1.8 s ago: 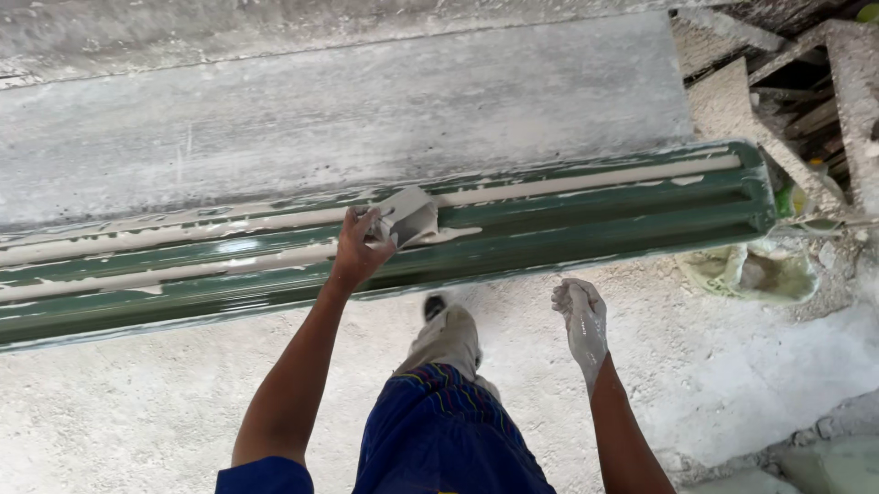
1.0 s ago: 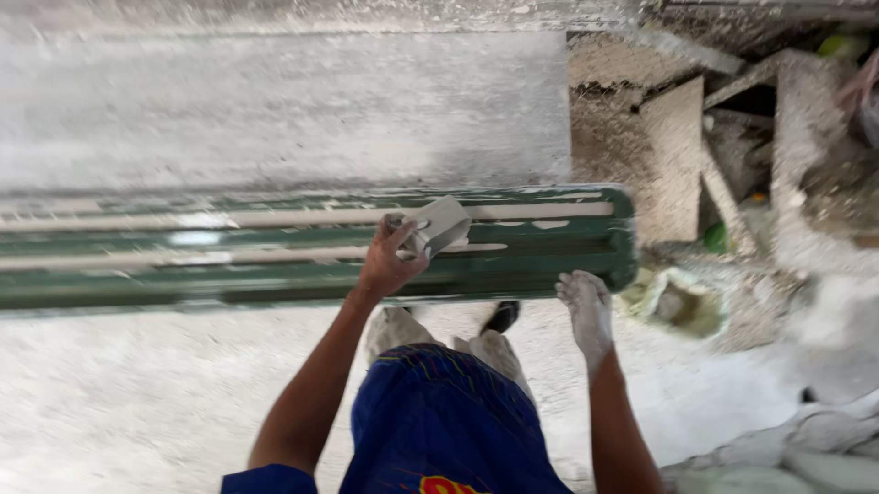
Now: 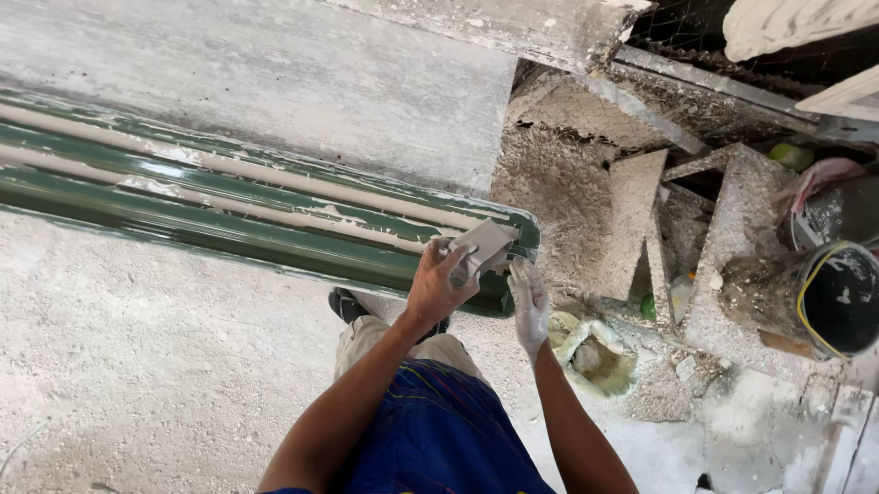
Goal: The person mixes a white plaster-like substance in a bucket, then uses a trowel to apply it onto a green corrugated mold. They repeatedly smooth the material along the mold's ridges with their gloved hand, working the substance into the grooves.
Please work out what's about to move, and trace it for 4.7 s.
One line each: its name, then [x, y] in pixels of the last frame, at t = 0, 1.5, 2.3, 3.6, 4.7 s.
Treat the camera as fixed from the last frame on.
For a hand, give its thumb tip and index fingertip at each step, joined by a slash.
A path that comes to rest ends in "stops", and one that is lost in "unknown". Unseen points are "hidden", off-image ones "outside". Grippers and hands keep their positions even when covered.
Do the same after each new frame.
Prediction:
gray plastic scoop: [483, 247] [29, 129] outside outside outside
left hand: [473, 281]/[466, 246] [71, 165]/[29, 130] outside outside outside
right hand: [520, 280]/[525, 259] [296, 186]/[300, 176] outside outside outside

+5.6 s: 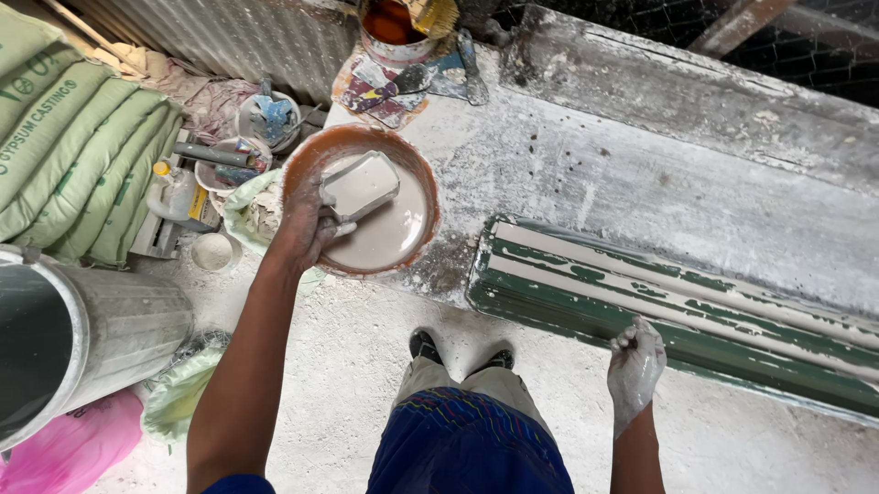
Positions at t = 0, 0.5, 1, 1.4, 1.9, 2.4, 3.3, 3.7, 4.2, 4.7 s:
gray plastic scoop: [358, 188] [454, 230] [463, 275] [446, 283] [452, 285] [453, 285] [472, 283] [514, 286] [576, 290] [615, 306]
left hand: [329, 195]/[333, 174] [426, 240]/[427, 214] [444, 286]/[440, 266] [426, 291]/[424, 274] [430, 295]/[426, 272] [430, 296]/[425, 271] [453, 295]/[444, 268] [496, 295]/[487, 268] [557, 295]/[553, 268] [601, 313]/[595, 285]
right hand: [643, 328]/[639, 321] [660, 336]/[658, 327] [727, 406]/[722, 394] [730, 415]/[724, 405] [703, 408]/[700, 397] [695, 416]/[694, 405] [689, 413]/[686, 403] [700, 419]/[696, 409] [704, 452]/[702, 439] [733, 468]/[727, 453]

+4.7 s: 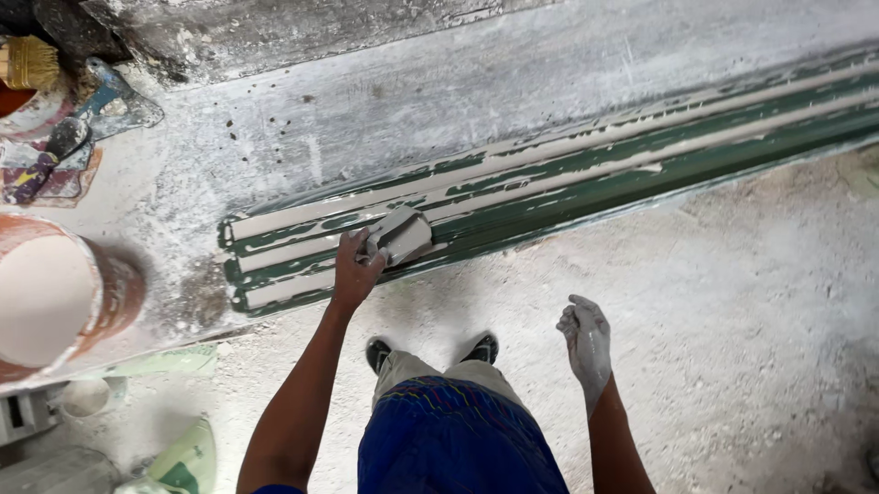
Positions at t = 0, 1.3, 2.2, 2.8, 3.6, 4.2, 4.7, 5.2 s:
gray plastic scoop: [398, 237] [637, 166] [821, 115] outside outside outside outside outside
left hand: [385, 253]/[370, 231] [620, 184]/[612, 160] [811, 130]/[793, 108] outside outside outside outside outside
right hand: [578, 306]/[572, 296] [732, 221]/[718, 216] outside outside outside outside outside outside

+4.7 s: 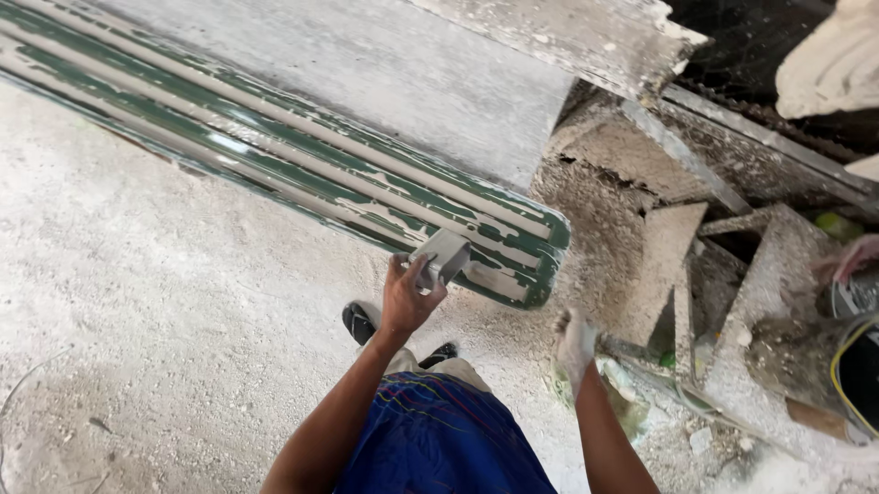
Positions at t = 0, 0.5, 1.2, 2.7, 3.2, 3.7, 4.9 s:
gray plastic scoop: [441, 258] [309, 192] [130, 85] outside outside outside outside
left hand: [440, 283]/[424, 255] [334, 223]/[314, 198] [208, 138]/[179, 103] outside outside outside outside
right hand: [569, 304]/[566, 309] [500, 249]/[499, 242] [332, 160]/[331, 149] outside outside outside outside

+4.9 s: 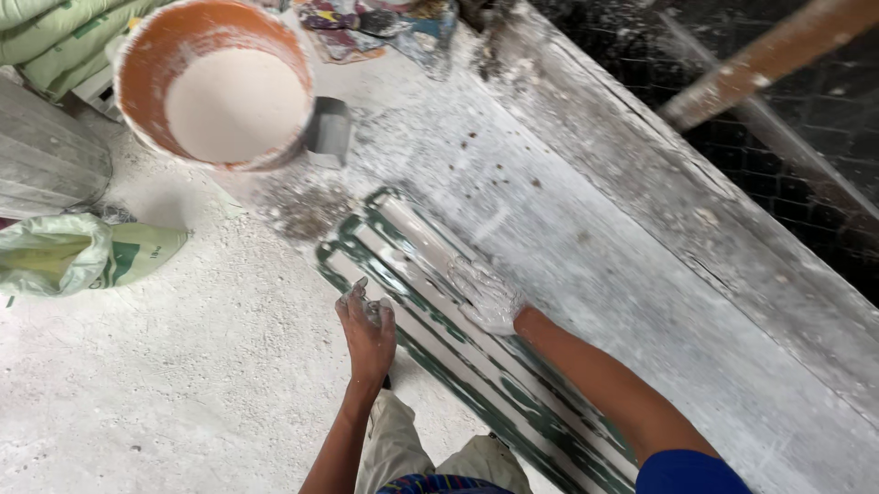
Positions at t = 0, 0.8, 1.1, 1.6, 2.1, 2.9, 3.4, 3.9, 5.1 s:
left hand: [386, 303]/[360, 278] outside outside outside outside outside outside outside outside
right hand: [462, 303]/[453, 267] outside outside outside outside outside outside outside outside/[566, 476]

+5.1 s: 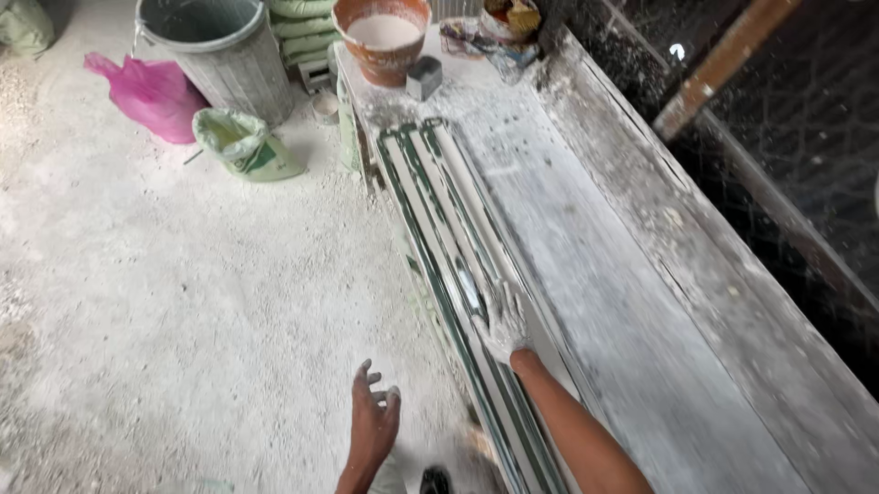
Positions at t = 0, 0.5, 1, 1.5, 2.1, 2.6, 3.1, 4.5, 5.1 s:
left hand: [393, 390]/[367, 364] [390, 224]/[373, 204] [388, 197]/[372, 180] [413, 269]/[396, 244] [475, 472]/[452, 429] outside outside outside outside
right hand: [475, 315]/[489, 280] [419, 171]/[421, 146] [415, 156]/[425, 133] [447, 267]/[454, 239] [542, 461]/[546, 419] outside outside outside outside

